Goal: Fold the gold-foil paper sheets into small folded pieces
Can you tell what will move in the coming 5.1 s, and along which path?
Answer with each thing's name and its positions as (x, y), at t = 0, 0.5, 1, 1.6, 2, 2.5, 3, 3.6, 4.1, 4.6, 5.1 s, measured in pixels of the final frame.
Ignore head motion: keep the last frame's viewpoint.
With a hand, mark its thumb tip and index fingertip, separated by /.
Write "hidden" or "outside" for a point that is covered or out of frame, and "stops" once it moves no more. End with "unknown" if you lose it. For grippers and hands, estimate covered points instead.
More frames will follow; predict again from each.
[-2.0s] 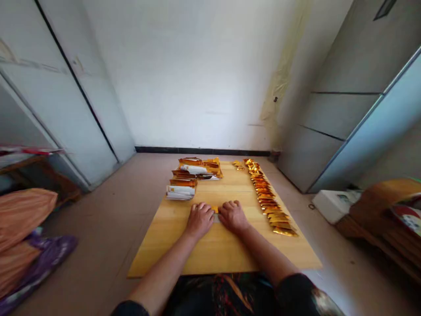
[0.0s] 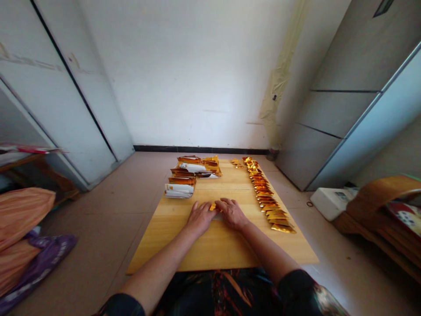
left hand: (212, 215)/(219, 212) (211, 215)/(218, 213) (218, 219)/(218, 214) (219, 215)/(220, 216) (218, 218)/(221, 216) (217, 215)/(219, 216) (217, 215)/(218, 217) (217, 217)/(219, 215) (218, 217)/(221, 217) stops
right hand: (222, 212)/(214, 204) (229, 212)/(223, 209) (227, 220)/(224, 215) (224, 219)/(224, 213) (227, 213)/(225, 215) (225, 212)/(225, 213) (224, 211)/(225, 212) (224, 212)/(225, 212) (226, 211)/(226, 212) stops

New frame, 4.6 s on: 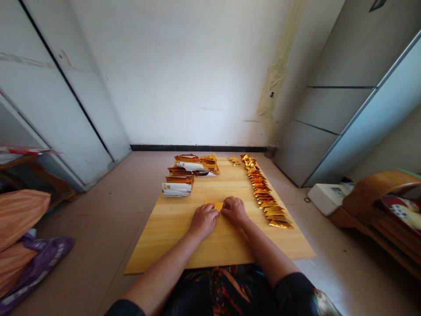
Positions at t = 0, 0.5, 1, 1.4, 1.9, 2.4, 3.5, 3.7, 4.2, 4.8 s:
right hand: (224, 209)/(224, 210) (226, 209)/(223, 210) (219, 214)/(224, 210) (223, 212)/(224, 209) (220, 210)/(223, 209) (225, 206)/(223, 208) (220, 213)/(216, 215) stops

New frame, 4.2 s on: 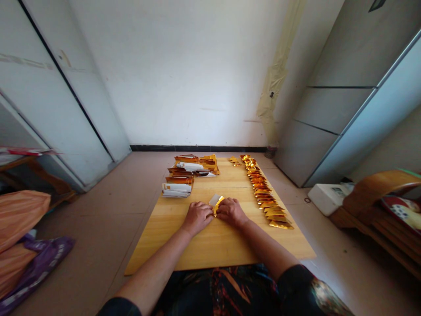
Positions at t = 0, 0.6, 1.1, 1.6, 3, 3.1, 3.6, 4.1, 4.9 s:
left hand: (212, 215)/(214, 215) (212, 212)/(214, 215) (209, 214)/(212, 216) (207, 214)/(211, 216) (208, 215)/(215, 212) (209, 215)/(216, 212) (211, 215)/(214, 214) (210, 215)/(214, 214) (207, 209)/(209, 212)
right hand: (217, 215)/(217, 214) (218, 215)/(216, 214) (216, 209)/(216, 211) (218, 206)/(218, 210) (218, 206)/(218, 208) (218, 206)/(218, 208) (220, 206)/(219, 208) (220, 209)/(218, 208) (219, 214)/(215, 217)

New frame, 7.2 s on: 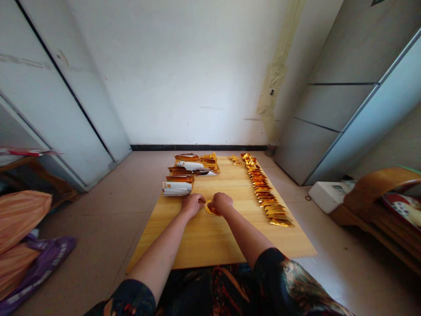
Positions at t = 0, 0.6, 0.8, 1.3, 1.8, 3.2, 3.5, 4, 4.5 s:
left hand: (203, 205)/(204, 203) (201, 201)/(204, 201) (204, 209)/(205, 204) (201, 203)/(205, 203) (209, 214)/(211, 212) (211, 211)/(211, 214) (210, 213)/(212, 215) (209, 214)/(213, 214) (209, 214)/(217, 210)
right hand: (211, 206)/(214, 202) (211, 207)/(214, 202) (210, 207)/(214, 202) (210, 207)/(214, 202) (219, 213)/(214, 210) (224, 208)/(221, 210) (222, 207)/(221, 209) stops

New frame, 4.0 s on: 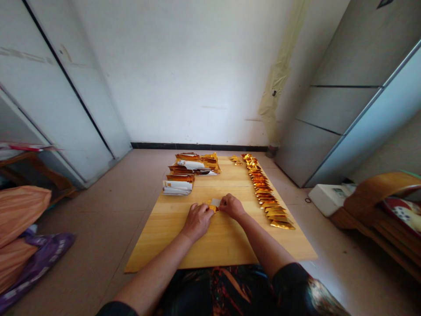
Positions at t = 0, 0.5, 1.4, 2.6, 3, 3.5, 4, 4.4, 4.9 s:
right hand: (220, 207)/(222, 207) (219, 207)/(222, 207) (222, 205)/(223, 207) (227, 205)/(224, 205) (223, 205)/(223, 203) (222, 208)/(218, 209) (221, 217)/(216, 219) (222, 222)/(217, 212) (217, 218)/(216, 213)

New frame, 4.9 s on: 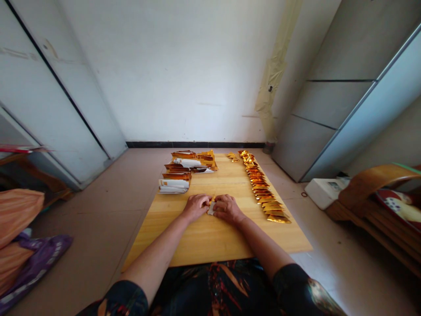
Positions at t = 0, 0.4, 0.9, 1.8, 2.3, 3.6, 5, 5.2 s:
right hand: (214, 215)/(212, 210) (212, 211)/(209, 213) (212, 208)/(210, 210) (213, 208)/(214, 208) (212, 208)/(216, 206) (212, 208)/(215, 205) (207, 210)/(206, 211) (205, 210)/(205, 211)

